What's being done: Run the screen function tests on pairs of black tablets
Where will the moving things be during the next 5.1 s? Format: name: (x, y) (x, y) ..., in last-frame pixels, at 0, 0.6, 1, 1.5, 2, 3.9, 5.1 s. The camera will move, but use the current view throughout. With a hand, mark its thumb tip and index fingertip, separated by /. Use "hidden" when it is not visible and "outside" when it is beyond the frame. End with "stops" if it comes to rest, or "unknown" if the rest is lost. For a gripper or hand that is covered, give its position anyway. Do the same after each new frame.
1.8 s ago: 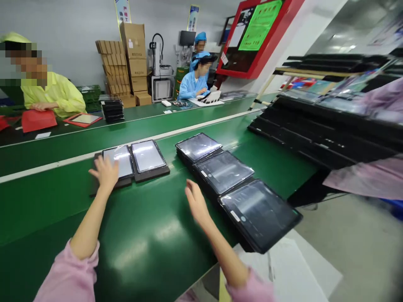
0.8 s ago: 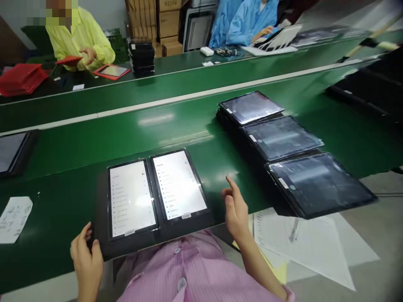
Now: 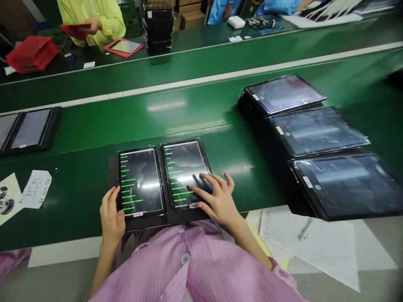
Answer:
left hand: (121, 210)/(119, 187) (121, 212)/(113, 187) (127, 202)/(123, 182) (139, 176)/(131, 157) (158, 171)/(156, 149) (144, 146)/(134, 150) (152, 167)/(155, 159)
right hand: (198, 202)/(191, 187) (205, 189)/(208, 170) (184, 193)/(184, 174) (199, 157)/(198, 144) (190, 146)/(186, 143) (185, 142)/(188, 140) (203, 158)/(203, 154)

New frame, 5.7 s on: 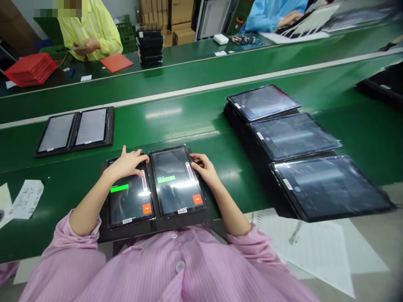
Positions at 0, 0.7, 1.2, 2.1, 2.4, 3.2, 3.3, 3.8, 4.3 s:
left hand: (144, 173)/(147, 163) (134, 185)/(141, 153) (139, 176)/(142, 150) (149, 176)/(148, 168) (147, 162)/(148, 167) (128, 169)/(130, 157) (113, 175)/(112, 160) (119, 182)/(117, 161) (151, 164)/(148, 157)
right hand: (191, 163)/(190, 156) (181, 172)/(191, 150) (192, 159)/(190, 154) (191, 160)/(192, 159) (191, 160)/(192, 159) (192, 161)/(190, 156) (192, 160)/(191, 156) (166, 207)/(163, 199) (189, 154)/(189, 151)

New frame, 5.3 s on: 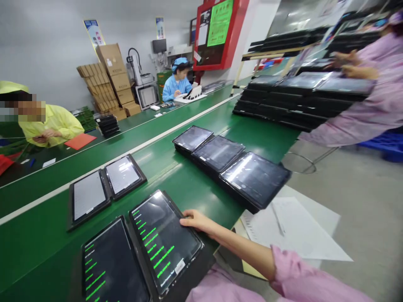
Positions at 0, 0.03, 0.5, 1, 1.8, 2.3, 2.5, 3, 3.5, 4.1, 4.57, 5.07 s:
black foam tray with two tablets: (139, 256) (139, 255) (191, 194) (224, 157) stops
black foam tray with two tablets: (106, 187) (106, 187) (106, 187) (106, 187) (106, 187) (120, 192) (123, 213) (131, 269) stops
right hand: (180, 225)/(181, 222) (181, 225)/(181, 223) (243, 212)/(233, 213) (253, 165)/(255, 165) (158, 172)/(164, 165) (164, 185)/(162, 177) (178, 204)/(174, 193) (197, 229)/(190, 221) (149, 296)/(134, 277) (182, 237)/(169, 228) (158, 272)/(149, 258) (165, 248)/(156, 229)

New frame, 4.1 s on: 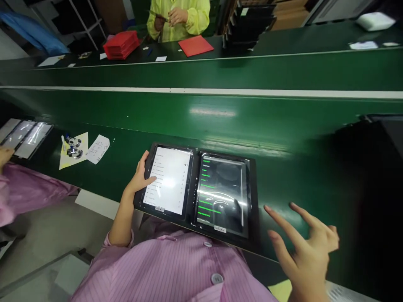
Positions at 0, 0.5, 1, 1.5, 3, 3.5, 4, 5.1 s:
left hand: (157, 177)/(147, 151) (152, 173)/(146, 151) (153, 175)/(145, 151) (153, 171)/(144, 152) (192, 155)/(190, 150) (189, 148)/(191, 149) (195, 145)/(196, 149) (202, 155)/(205, 155)
right hand: (273, 226)/(275, 209) (216, 212)/(214, 197) (236, 208)/(243, 189) (217, 203)/(217, 188) unknown

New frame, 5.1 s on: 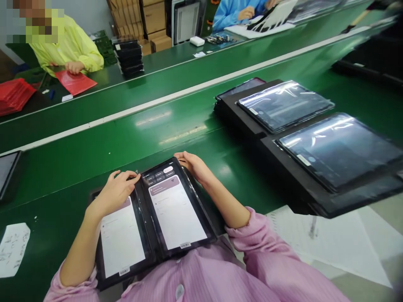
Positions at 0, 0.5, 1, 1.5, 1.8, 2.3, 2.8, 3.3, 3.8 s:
left hand: (135, 183)/(142, 177) (123, 186)/(132, 172) (123, 197)/(130, 168) (125, 216)/(129, 179) (128, 216)/(130, 179) (126, 218)/(129, 179) (130, 211)/(139, 194) (130, 210)/(137, 189) (131, 210)/(137, 186)
right hand: (182, 150)/(175, 162) (171, 167)/(168, 173) (171, 178)/(164, 155) (191, 191)/(180, 189) (191, 197)/(180, 196) (185, 182)/(184, 175) (184, 183)/(183, 175) (185, 182)/(182, 171) (185, 181)/(181, 170)

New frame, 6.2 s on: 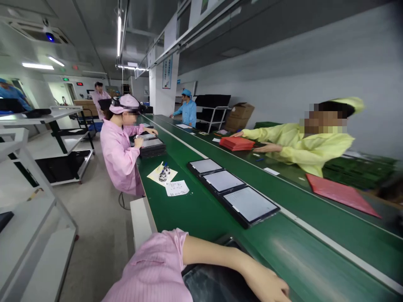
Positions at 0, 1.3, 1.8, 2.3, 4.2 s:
black foam tray with two tablets: (242, 285) outside hidden hidden hidden
left hand: outside (265, 252)/(270, 284) unknown

